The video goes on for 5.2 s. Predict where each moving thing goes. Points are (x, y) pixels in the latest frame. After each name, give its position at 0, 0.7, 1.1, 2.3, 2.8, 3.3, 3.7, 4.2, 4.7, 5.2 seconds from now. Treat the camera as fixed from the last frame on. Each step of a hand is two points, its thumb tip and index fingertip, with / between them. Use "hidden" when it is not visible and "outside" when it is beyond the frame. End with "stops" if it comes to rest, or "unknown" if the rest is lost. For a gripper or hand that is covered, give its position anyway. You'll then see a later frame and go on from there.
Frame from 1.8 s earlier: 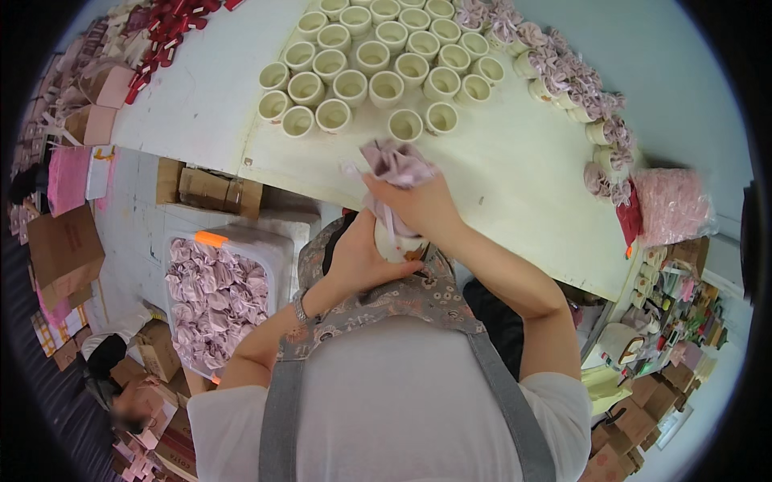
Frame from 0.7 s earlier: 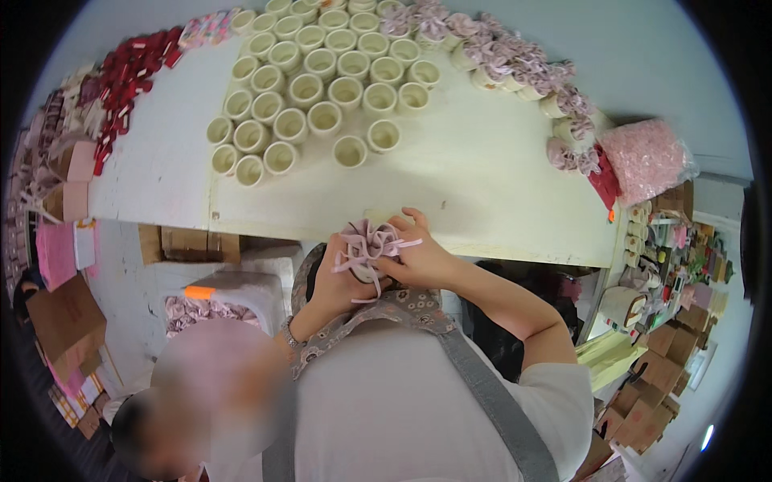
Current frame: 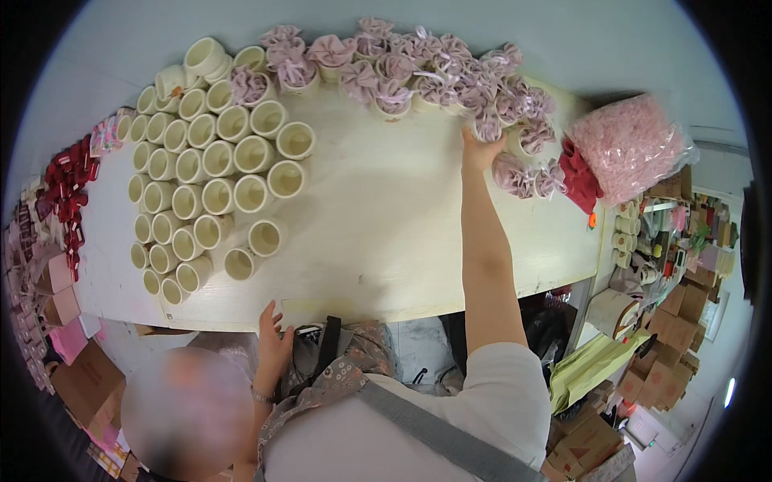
cream ceramic cup: (267, 236) (267, 236) (267, 236) (244, 385) (260, 397) (266, 393) (267, 391) (275, 397) (299, 396) (338, 324)
pink drawstring pouch: (515, 176) (354, 271) (326, 262) (221, 331) (236, 368) (259, 365) (257, 358) (286, 358) (317, 368) (349, 291)
left hand: (294, 329)/(275, 301) (339, 296)/(319, 257) (306, 283)/(304, 264) (253, 415)/(225, 362) (269, 417)/(241, 378) (277, 404)/(256, 383) (281, 406)/(254, 378) (290, 414)/(265, 381) (313, 415)/(284, 373) (347, 343)/(341, 296)
right hand: (460, 127)/(502, 131) (361, 254)/(357, 245) (305, 265)/(309, 247) (179, 379)/(179, 352) (206, 400)/(208, 382) (240, 398)/(230, 382) (238, 399)/(230, 378) (279, 388)/(270, 378) (319, 406)/(325, 390) (339, 329)/(329, 286)

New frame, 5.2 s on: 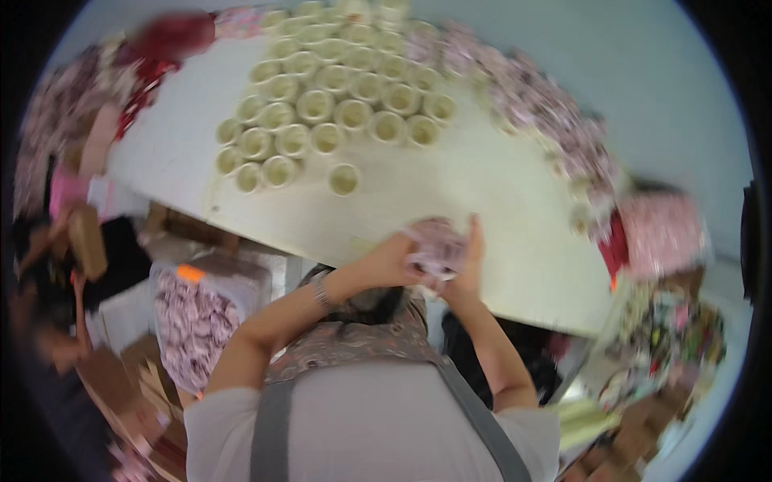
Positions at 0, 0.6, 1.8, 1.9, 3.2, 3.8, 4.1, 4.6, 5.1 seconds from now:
pink drawstring pouch: (437, 247) (554, 149) hidden hidden hidden hidden hidden hidden hidden
cream ceramic cup: (344, 181) (344, 181) (344, 181) (344, 181) (344, 181) (343, 180) (345, 194) (339, 294) (322, 287)
bunch of pink drawstring pouches: hidden hidden (200, 297) (201, 299) (475, 242) (515, 232) stops
pink drawstring pouch: hidden hidden hidden hidden hidden (486, 168) (483, 155) (381, 255) (332, 261)
left hand: (437, 280)/(448, 239) (251, 319)/(239, 315) (217, 307)/(215, 321) (220, 309)/(219, 320) (457, 292)/(437, 242) (350, 193)/(321, 173) (357, 213)/(335, 179) (345, 313)/(369, 240) (343, 305)/(350, 246)
right hand: (435, 266)/(444, 225) (532, 150)/(566, 159) (199, 299)/(192, 284) (201, 302)/(194, 288) (476, 281)/(500, 261) (496, 202)/(514, 182) (479, 165)/(486, 145) (373, 253)/(381, 211) (335, 275)/(347, 257)

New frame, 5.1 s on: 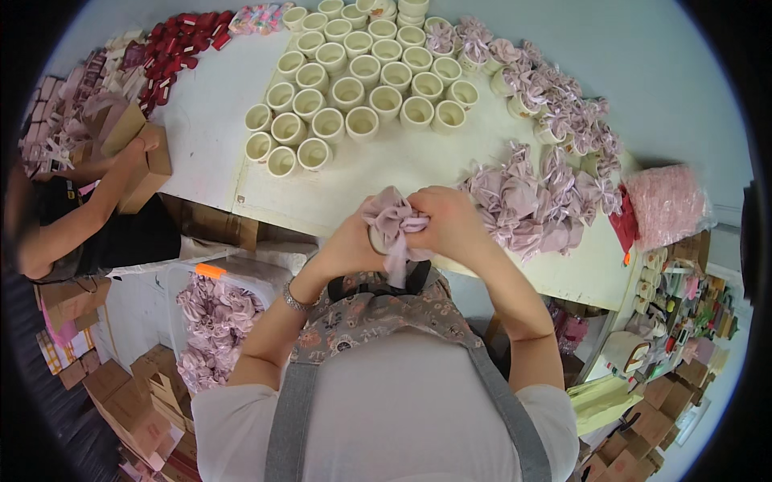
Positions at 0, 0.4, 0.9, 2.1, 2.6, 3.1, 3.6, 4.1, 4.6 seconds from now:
cream ceramic cup: (390, 245) (397, 270) (396, 282) (393, 271) (413, 274) (484, 153) (513, 111) stops
pink drawstring pouch: (394, 222) (397, 218) (384, 247) (410, 261) (417, 267) (493, 134) (520, 95) stops
cream ceramic cup: (449, 116) (449, 116) (449, 116) (449, 116) (449, 116) (449, 116) (441, 146) (421, 169) (421, 169)
pink drawstring pouch: hidden hidden hidden hidden hidden hidden (509, 202) (505, 200) (478, 189)
left hand: (405, 268)/(405, 210) (406, 275)/(402, 225) (400, 291)/(399, 246) (400, 293)/(389, 219) (411, 304)/(403, 223) (475, 170)/(469, 124) (433, 168)/(431, 160) (467, 221)/(459, 182) (449, 231)/(457, 212)
right hand: (399, 234)/(409, 217) (386, 222)/(395, 221) (406, 263)/(396, 248) (401, 270)/(401, 248) (411, 284)/(403, 256) (484, 172)/(503, 129) (502, 126)/(526, 112) (512, 197)/(510, 186) (467, 195)/(470, 185)

